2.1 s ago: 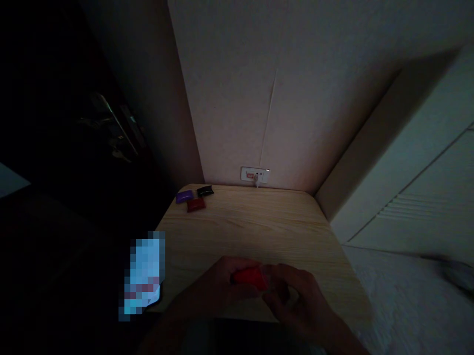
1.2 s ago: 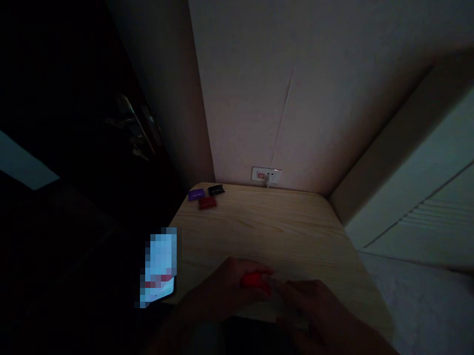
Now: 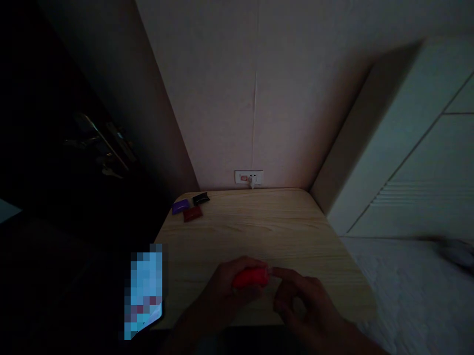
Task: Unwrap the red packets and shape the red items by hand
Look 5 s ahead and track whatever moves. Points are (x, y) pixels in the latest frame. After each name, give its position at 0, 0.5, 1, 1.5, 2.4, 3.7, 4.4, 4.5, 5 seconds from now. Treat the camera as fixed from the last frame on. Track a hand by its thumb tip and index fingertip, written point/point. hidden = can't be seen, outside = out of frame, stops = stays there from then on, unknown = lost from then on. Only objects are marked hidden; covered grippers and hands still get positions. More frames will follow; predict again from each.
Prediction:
bright red packet: (251, 277) (250, 279) (249, 291) (249, 291) (250, 300) (257, 291) (252, 292) (252, 284) (255, 271)
left hand: (262, 285)/(266, 270) (258, 287)/(261, 260) (263, 314)/(268, 286) (272, 314)/(265, 292) (273, 327)/(268, 309) (278, 318)/(267, 259) (264, 304)/(255, 295) (262, 296)/(260, 279) (247, 275)/(251, 272)
right hand: (280, 301)/(269, 272) (275, 307)/(262, 273) (283, 321)/(254, 287) (289, 322)/(257, 290) (287, 346)/(251, 300) (273, 316)/(261, 279) (274, 331)/(251, 302) (270, 317)/(252, 279) (260, 300)/(252, 266)

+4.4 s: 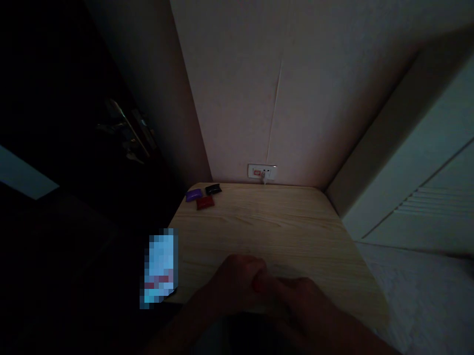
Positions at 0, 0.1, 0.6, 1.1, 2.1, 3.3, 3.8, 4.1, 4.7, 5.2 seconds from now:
bright red packet: (258, 282) (259, 274) (263, 263) (261, 263) (263, 266) (264, 269) (261, 266) (264, 274) (260, 254) (259, 262)
left hand: (270, 295)/(262, 286) (268, 287)/(267, 271) (254, 266)/(258, 264) (255, 263)/(256, 265) (264, 269)/(260, 272) (257, 265)/(262, 280) (251, 255)/(252, 252) (259, 261)/(264, 263) (266, 260)/(268, 252) (264, 267)/(269, 258)
right hand: (278, 321)/(257, 291) (275, 308)/(260, 270) (267, 290)/(260, 258) (266, 288)/(261, 257) (276, 269)/(266, 259) (282, 282)/(276, 267) (287, 270)/(284, 273) (264, 266)/(260, 268) (269, 250)/(267, 244) (268, 254)/(267, 262)

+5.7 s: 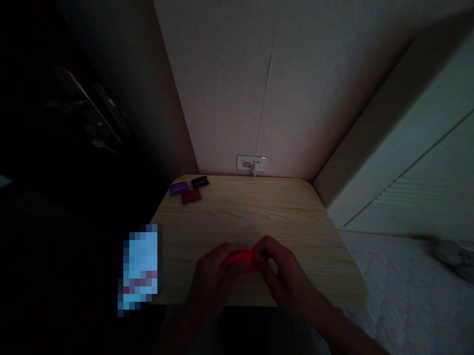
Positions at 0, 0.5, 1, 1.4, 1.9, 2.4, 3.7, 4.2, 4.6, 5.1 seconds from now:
bright red packet: (242, 260) (246, 257) (244, 265) (245, 260) (245, 262) (248, 263) (249, 263) (251, 272) (251, 269) (251, 260)
left hand: (245, 259)/(248, 252) (245, 255)/(246, 249) (248, 263)/(251, 257) (246, 257)/(248, 252) (251, 257)/(252, 255) (248, 260)/(251, 256) (248, 247)/(248, 259) (253, 254)/(251, 270) (250, 251)/(248, 266) (241, 243)/(246, 252)
right hand: (257, 257)/(257, 267) (264, 250)/(262, 258) (255, 253)/(255, 265) (260, 255)/(262, 264) (261, 259)/(261, 271) (265, 256)/(264, 269) (260, 253)/(261, 263) (261, 261)/(262, 269) (263, 254)/(263, 263) (264, 247)/(262, 254)

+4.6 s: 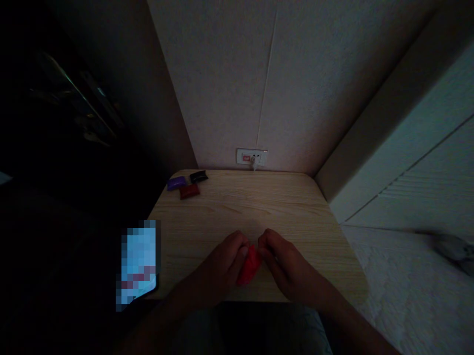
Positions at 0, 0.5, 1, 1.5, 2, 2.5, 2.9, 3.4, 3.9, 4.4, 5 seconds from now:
bright red packet: (249, 265) (249, 256) (247, 257) (247, 264) (247, 264) (246, 266) (246, 259) (251, 250) (256, 238) (253, 240) (246, 251)
left hand: (248, 247)/(246, 261) (239, 238)/(244, 248) (250, 238)/(246, 244) (251, 245)/(250, 253) (251, 244)/(246, 257) (249, 246)/(247, 256) (247, 240)/(245, 246) (244, 242)/(238, 249) (241, 238)/(242, 239) (247, 240)/(248, 243) (240, 240)/(238, 245)
right hand: (261, 250)/(262, 259) (262, 243)/(261, 249) (254, 247)/(257, 254) (256, 255)/(261, 260) (256, 252)/(260, 261) (256, 250)/(261, 260) (259, 246)/(259, 253) (249, 259)/(245, 251) (260, 234)/(260, 222) (259, 223)/(253, 235) (252, 247)/(250, 250)

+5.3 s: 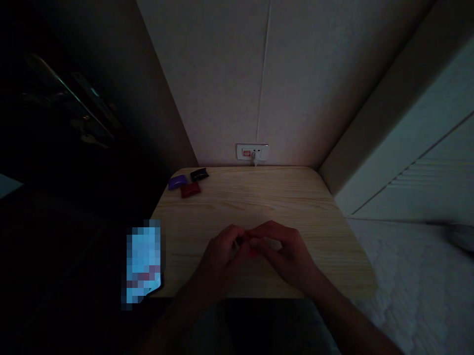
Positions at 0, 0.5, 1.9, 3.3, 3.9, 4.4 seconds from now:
bright red packet: (250, 247) (248, 248) (251, 242) (253, 229) (256, 235) (256, 240)
left hand: (252, 240)/(251, 249) (248, 236)/(249, 239) (248, 243)/(252, 235) (258, 250)/(261, 252) (259, 256)/(254, 264) (257, 249)/(259, 245)
right hand: (251, 242)/(244, 240) (252, 235)/(257, 241) (263, 226)/(262, 237) (255, 251)/(260, 265) (258, 252)/(258, 270) (252, 265)/(263, 270)

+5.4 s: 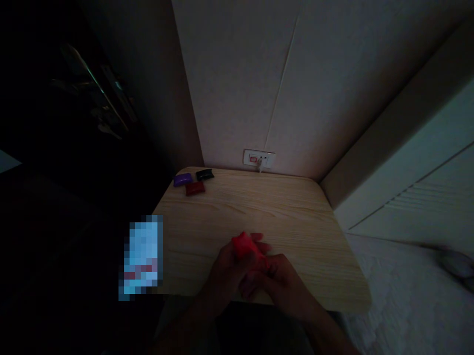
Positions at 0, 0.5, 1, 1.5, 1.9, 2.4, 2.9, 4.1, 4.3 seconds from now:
bright red packet: (247, 248) (249, 250) (250, 242) (254, 246) (252, 248) (258, 243) (256, 246) (261, 260) (256, 254)
left hand: (258, 250)/(261, 241) (262, 256)/(256, 258) (249, 244)/(251, 236) (247, 247)/(251, 238) (239, 247)/(248, 244) (247, 246)/(247, 232) (245, 238)/(254, 229) (258, 242)/(256, 243) (257, 246)/(262, 245)
right hand: (246, 276)/(244, 293) (263, 274)/(272, 279) (260, 248)/(261, 244) (261, 256)/(262, 245) (255, 259)/(252, 247) (271, 241)/(270, 251) (267, 254)/(266, 233) (260, 231)/(263, 246) (263, 232)/(263, 241)

